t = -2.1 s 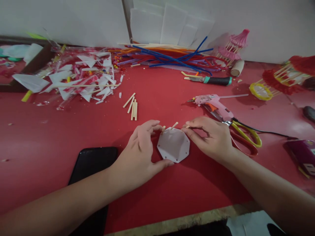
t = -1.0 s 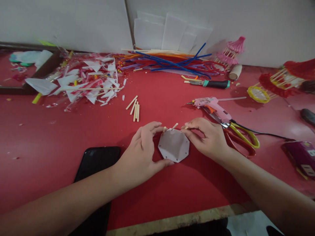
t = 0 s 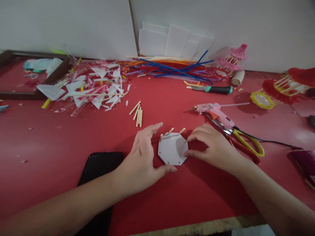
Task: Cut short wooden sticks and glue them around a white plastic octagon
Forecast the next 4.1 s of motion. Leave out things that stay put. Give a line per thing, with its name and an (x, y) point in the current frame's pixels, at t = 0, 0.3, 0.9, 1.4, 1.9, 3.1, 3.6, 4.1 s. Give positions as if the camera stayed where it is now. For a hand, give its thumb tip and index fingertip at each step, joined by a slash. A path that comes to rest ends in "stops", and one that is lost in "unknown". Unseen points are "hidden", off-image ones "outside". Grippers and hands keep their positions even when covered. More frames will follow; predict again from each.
white plastic octagon: (173, 149) (174, 150) (182, 153) (181, 154) (181, 154) (181, 154) (181, 154) (184, 154)
short wooden stick: (182, 131) (182, 131) hidden hidden hidden (177, 142) (173, 141) (176, 140)
left hand: (174, 167)/(162, 128) (172, 165)/(163, 134) (175, 170)/(167, 140) (166, 161)/(166, 138) (164, 160)/(166, 138) (166, 162)/(164, 134) stops
right hand: (184, 152)/(188, 144) (187, 145)/(184, 138) (186, 142)/(183, 141) (176, 156)/(171, 158) (175, 158)/(171, 161) (179, 146)/(175, 147) (175, 143)/(170, 143) (183, 138)/(179, 137)

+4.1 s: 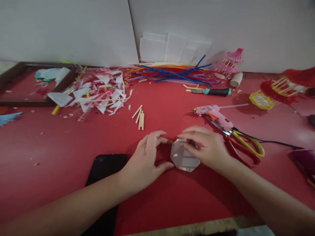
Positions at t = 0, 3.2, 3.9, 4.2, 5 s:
pink hot glue gun: (214, 113) hidden hidden (207, 116) (208, 112)
left hand: (170, 162)/(166, 137) (176, 166)/(172, 138) (176, 166)/(172, 138) (178, 170)/(173, 139) (142, 127)/(138, 128)

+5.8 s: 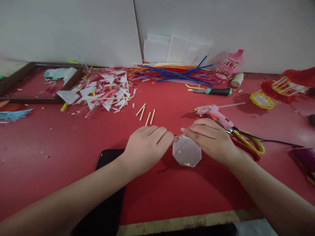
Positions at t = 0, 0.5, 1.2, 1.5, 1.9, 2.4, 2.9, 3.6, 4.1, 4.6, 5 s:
short wooden stick: (177, 136) (202, 124) (189, 131) stops
left hand: (173, 139)/(166, 143) (170, 146)/(175, 130) (165, 150)/(176, 130) (164, 149)/(174, 129) stops
right hand: (190, 137)/(180, 134) (194, 128)/(193, 126) (190, 133)/(186, 132) (189, 133)/(185, 133) (190, 134)/(186, 134) (189, 135)/(185, 137) (190, 135)/(184, 138) (189, 136)/(185, 138) (188, 135)/(185, 138) (188, 135)/(184, 138) (188, 135)/(183, 130)

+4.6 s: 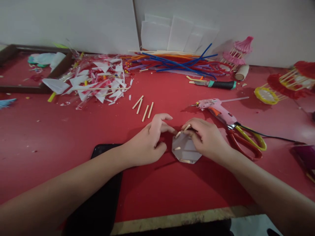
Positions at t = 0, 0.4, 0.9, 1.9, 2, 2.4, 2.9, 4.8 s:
pink hot glue gun: (216, 107) (216, 107) (216, 107) (216, 107) (216, 107) (216, 107) (216, 107) (222, 121)
short wooden stick: (187, 127) (187, 127) (185, 129) (187, 128) (186, 128) (179, 126) stops
left hand: (159, 144)/(172, 122) (160, 145)/(174, 122) (159, 144)/(174, 123) (159, 145)/(174, 123) (159, 145)/(174, 123) (159, 145)/(174, 124) (167, 150)/(172, 125) (174, 153)/(174, 130)
right hand: (187, 130)/(183, 133) (187, 130)/(182, 125) (187, 129)/(182, 131) (188, 129)/(184, 130) (187, 130)/(184, 131) (188, 137)/(189, 131) (189, 139)/(187, 133) (225, 129)/(224, 127)

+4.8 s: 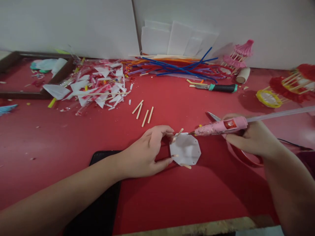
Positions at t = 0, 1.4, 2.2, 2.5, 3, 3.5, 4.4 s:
pink hot glue gun: (224, 127) (221, 127) (221, 102) (222, 104) (218, 111) stops
short wooden stick: (151, 115) (151, 115) (151, 115) (151, 115) (152, 114) (174, 119) (195, 125)
left hand: (175, 161)/(175, 137) (175, 161)/(176, 136) (170, 158)/(175, 137) (155, 137)/(160, 123) (150, 121)/(145, 120) (159, 122)/(158, 123) (157, 151)/(173, 135)
right hand: (228, 135)/(227, 133) (226, 135)/(231, 134) (222, 117)/(228, 112) (227, 110)/(227, 112) (222, 112)/(223, 107) (202, 125)/(199, 118) (197, 125)/(198, 120)

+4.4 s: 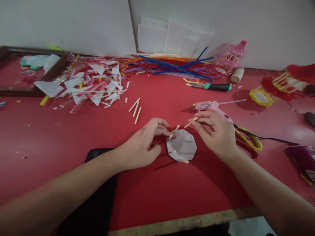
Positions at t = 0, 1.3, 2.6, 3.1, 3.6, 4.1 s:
right hand: (193, 123)/(194, 118) (192, 128)/(190, 128) (190, 128)/(190, 129) (190, 128)/(190, 128) (190, 129)/(189, 132) (188, 130)/(189, 114)

